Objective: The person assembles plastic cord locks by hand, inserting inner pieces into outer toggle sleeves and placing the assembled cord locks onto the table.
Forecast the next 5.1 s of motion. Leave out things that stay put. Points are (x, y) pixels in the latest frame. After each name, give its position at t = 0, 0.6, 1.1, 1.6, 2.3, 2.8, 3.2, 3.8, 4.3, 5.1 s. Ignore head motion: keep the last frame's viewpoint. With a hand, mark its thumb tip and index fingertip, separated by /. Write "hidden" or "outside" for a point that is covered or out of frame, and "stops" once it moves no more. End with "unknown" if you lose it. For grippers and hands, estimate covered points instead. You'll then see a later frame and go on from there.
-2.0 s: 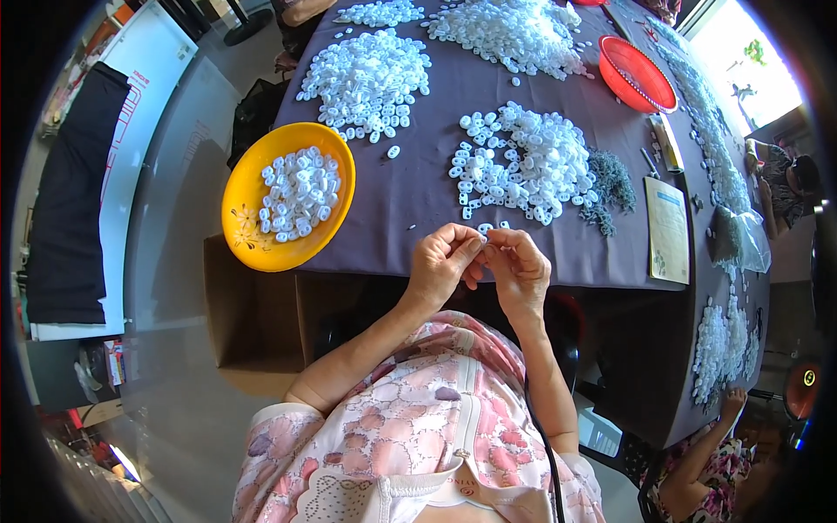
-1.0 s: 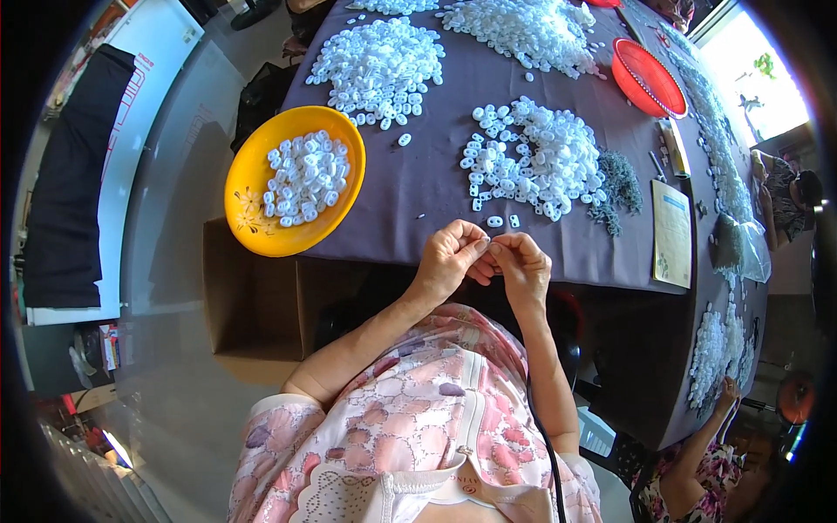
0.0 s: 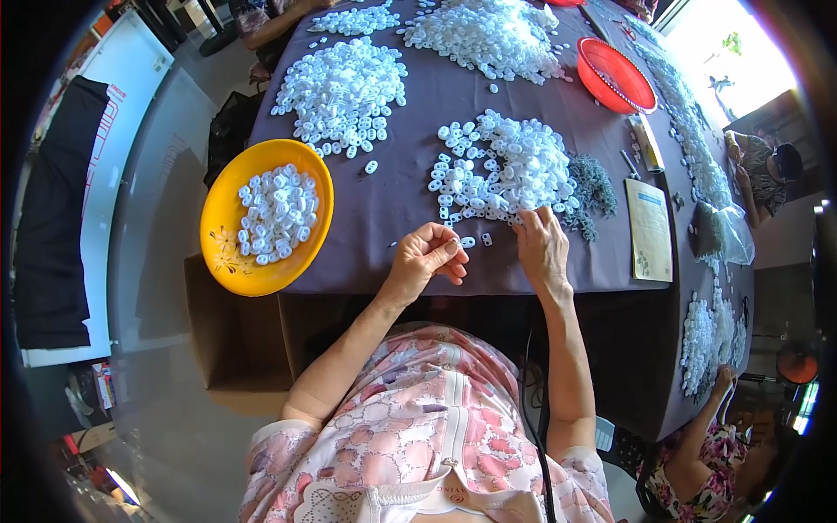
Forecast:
white oval cord lock sleeve: hidden (516, 230) (506, 244) (502, 243) (470, 241) stops
right hand: (518, 226)/(524, 218) (514, 236)/(517, 236) (525, 242)/(522, 234) (501, 244)/(505, 242) (482, 247)/(477, 236) unknown

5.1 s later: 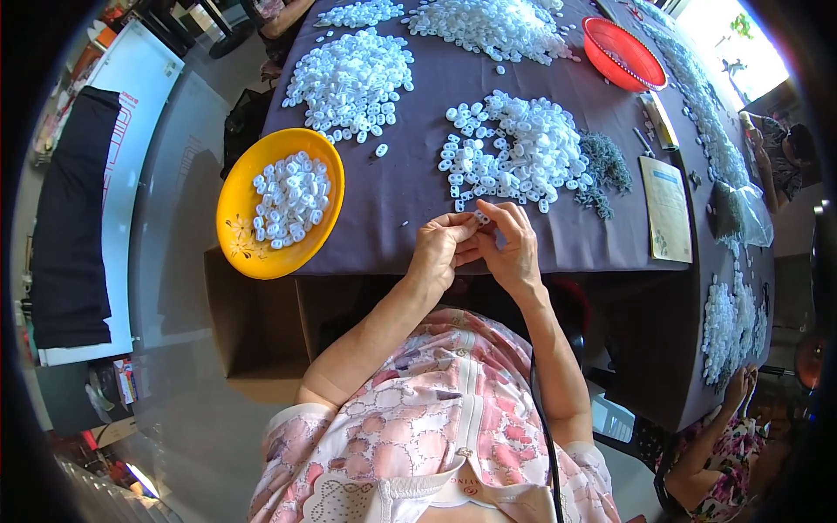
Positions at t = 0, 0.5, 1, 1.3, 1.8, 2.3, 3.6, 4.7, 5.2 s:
white oval cord lock sleeve: (481, 217) (479, 221) (479, 219) (489, 225) (484, 236) (482, 239) (485, 235) (468, 231) (406, 207)
left hand: (470, 216)/(475, 216) (478, 215)/(480, 224) (486, 219)/(490, 223) (478, 226)/(483, 221) (479, 236)/(484, 232) (477, 241)/(481, 236) (479, 228)/(477, 232) (464, 229)/(461, 238) (402, 208)/(396, 211)
right hand: (485, 233)/(480, 204) (484, 235)/(479, 208) (495, 231)/(488, 214) (493, 232)/(490, 219) (493, 241)/(492, 233) (494, 243)/(490, 236) (490, 246)/(492, 229) (471, 242)/(473, 216) (504, 221)/(508, 214)

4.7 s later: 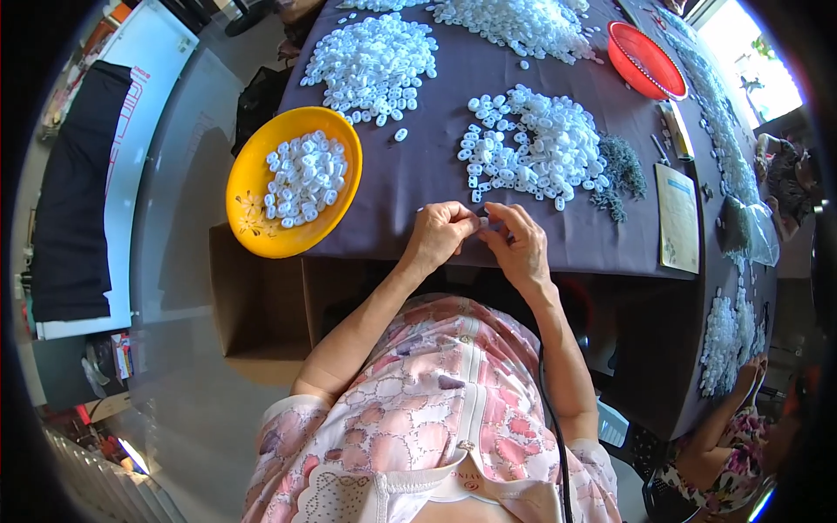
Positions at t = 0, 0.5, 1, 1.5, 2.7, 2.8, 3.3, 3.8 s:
white oval cord lock sleeve: (483, 222) (421, 195) stops
white cord lock inner piece: hidden (516, 208) (488, 219) (502, 226) (507, 231) stops
left hand: (477, 220)/(474, 229) (416, 195)/(410, 198) (487, 221)/(487, 220) (501, 218)/(502, 225) unknown
right hand: (484, 234)/(488, 208) (518, 216)/(522, 209) (517, 214)/(517, 209) (579, 213)/(580, 212) (593, 219)/(596, 219) (593, 221)/(595, 222) (596, 228)/(596, 223) (595, 234)/(592, 228)

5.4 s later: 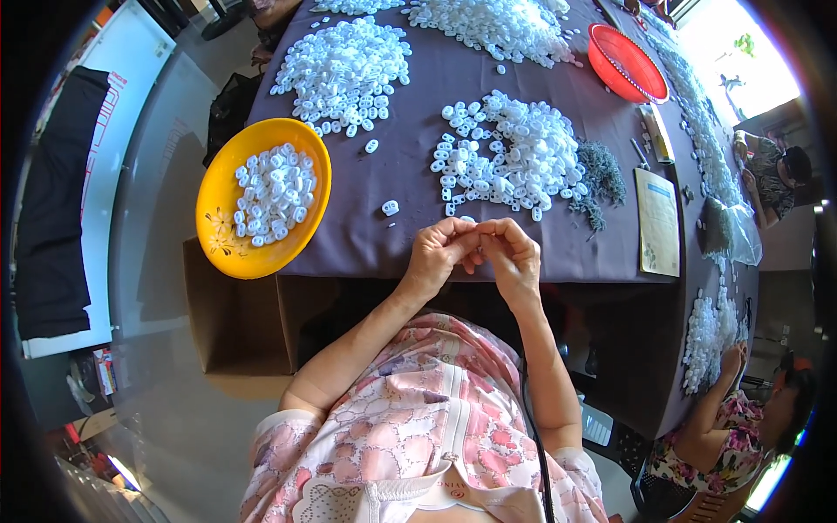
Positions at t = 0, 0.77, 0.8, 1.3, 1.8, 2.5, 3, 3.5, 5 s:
white cord lock inner piece: (477, 233) (484, 243) (484, 243) (487, 248) (492, 250) (489, 253) (489, 257) (491, 248) (460, 229)
left hand: (475, 231)/(482, 229) (481, 237)/(484, 243) (481, 237)/(484, 243) (486, 242)/(489, 249) (488, 243)/(492, 249) (487, 243)/(493, 249) (487, 244)/(493, 248) (486, 239)/(491, 243) (460, 227)/(459, 230)
right hand: (482, 236)/(479, 233) (492, 242)/(489, 235) (493, 242)/(489, 235) (497, 245)/(492, 237) (497, 249)/(492, 240) (500, 246)/(491, 242) (501, 245)/(492, 239) (502, 244)/(499, 235) (483, 225)/(485, 221)

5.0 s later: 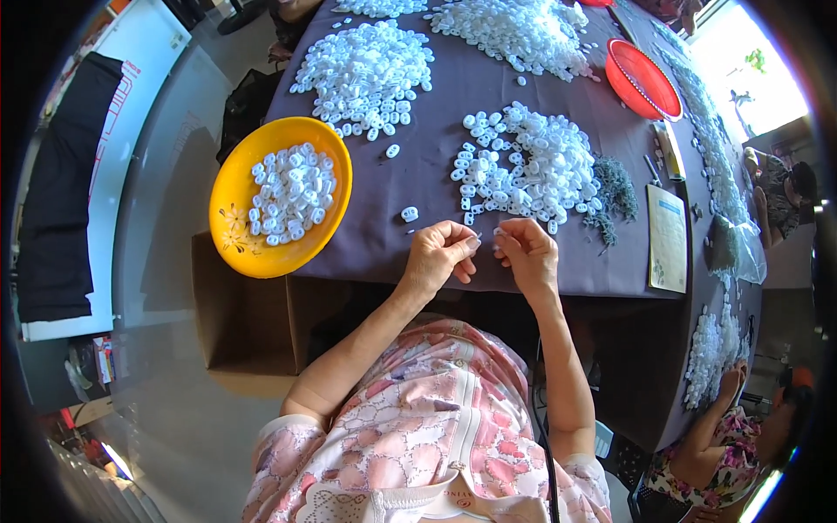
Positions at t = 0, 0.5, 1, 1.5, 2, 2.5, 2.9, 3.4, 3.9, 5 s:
white oval cord lock sleeve: (500, 233) (517, 236) (515, 237) (514, 236) (505, 238) (504, 238) (497, 240) (498, 244) (499, 253) (498, 253)
white cord lock inner piece: (477, 238) (494, 239) (492, 241) (493, 242) (496, 245) (496, 248) (491, 246) hidden hidden hidden
left hand: (477, 236)/(476, 239) (492, 237)/(493, 240) (492, 238)/(492, 240) (493, 241)/(493, 242) (494, 243)/(496, 245) (492, 243)/(497, 243) (490, 239)/(495, 242) (496, 243)/(498, 238) (492, 253)/(497, 247) (488, 264)/(491, 259)
right hand: (500, 235)/(502, 231) (515, 242)/(516, 230) (517, 239)/(512, 226) (514, 241)/(513, 223) (506, 241)/(505, 228) (505, 244)/(503, 230) (499, 246)/(497, 232) (504, 253)/(502, 238) (509, 257)/(508, 250) (510, 262)/(506, 254)

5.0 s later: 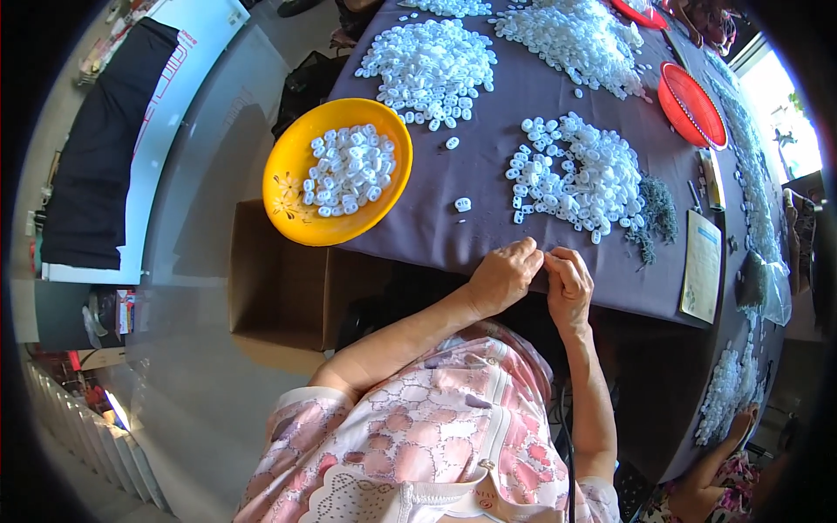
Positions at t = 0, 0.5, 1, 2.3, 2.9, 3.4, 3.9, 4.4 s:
white oval cord lock sleeve: (543, 255) (542, 252) (538, 254) (463, 204) stops
white cord lock inner piece: (518, 217) (518, 217) (518, 217) hidden (540, 228) (547, 230) (557, 235) (557, 235)
white cord lock inner piece: (527, 209) (527, 209) (527, 209) (528, 209) (531, 226) (538, 229) (549, 234) (549, 234)
white cord lock inner piece: hidden hidden hidden hidden hidden hidden (539, 229) (529, 247)
left hand: (531, 265)/(535, 261) (537, 250)/(533, 251) (534, 248)/(531, 248) (522, 211)/(519, 206) (535, 232)/(540, 218) (539, 231)/(538, 229) (535, 231)/(541, 221) (530, 243)/(531, 244)
right hand: (552, 267)/(549, 257) (545, 263)/(548, 247) (541, 263)/(548, 247) (614, 262)/(616, 262) (608, 262)/(610, 261) (608, 261)/(610, 260) unknown

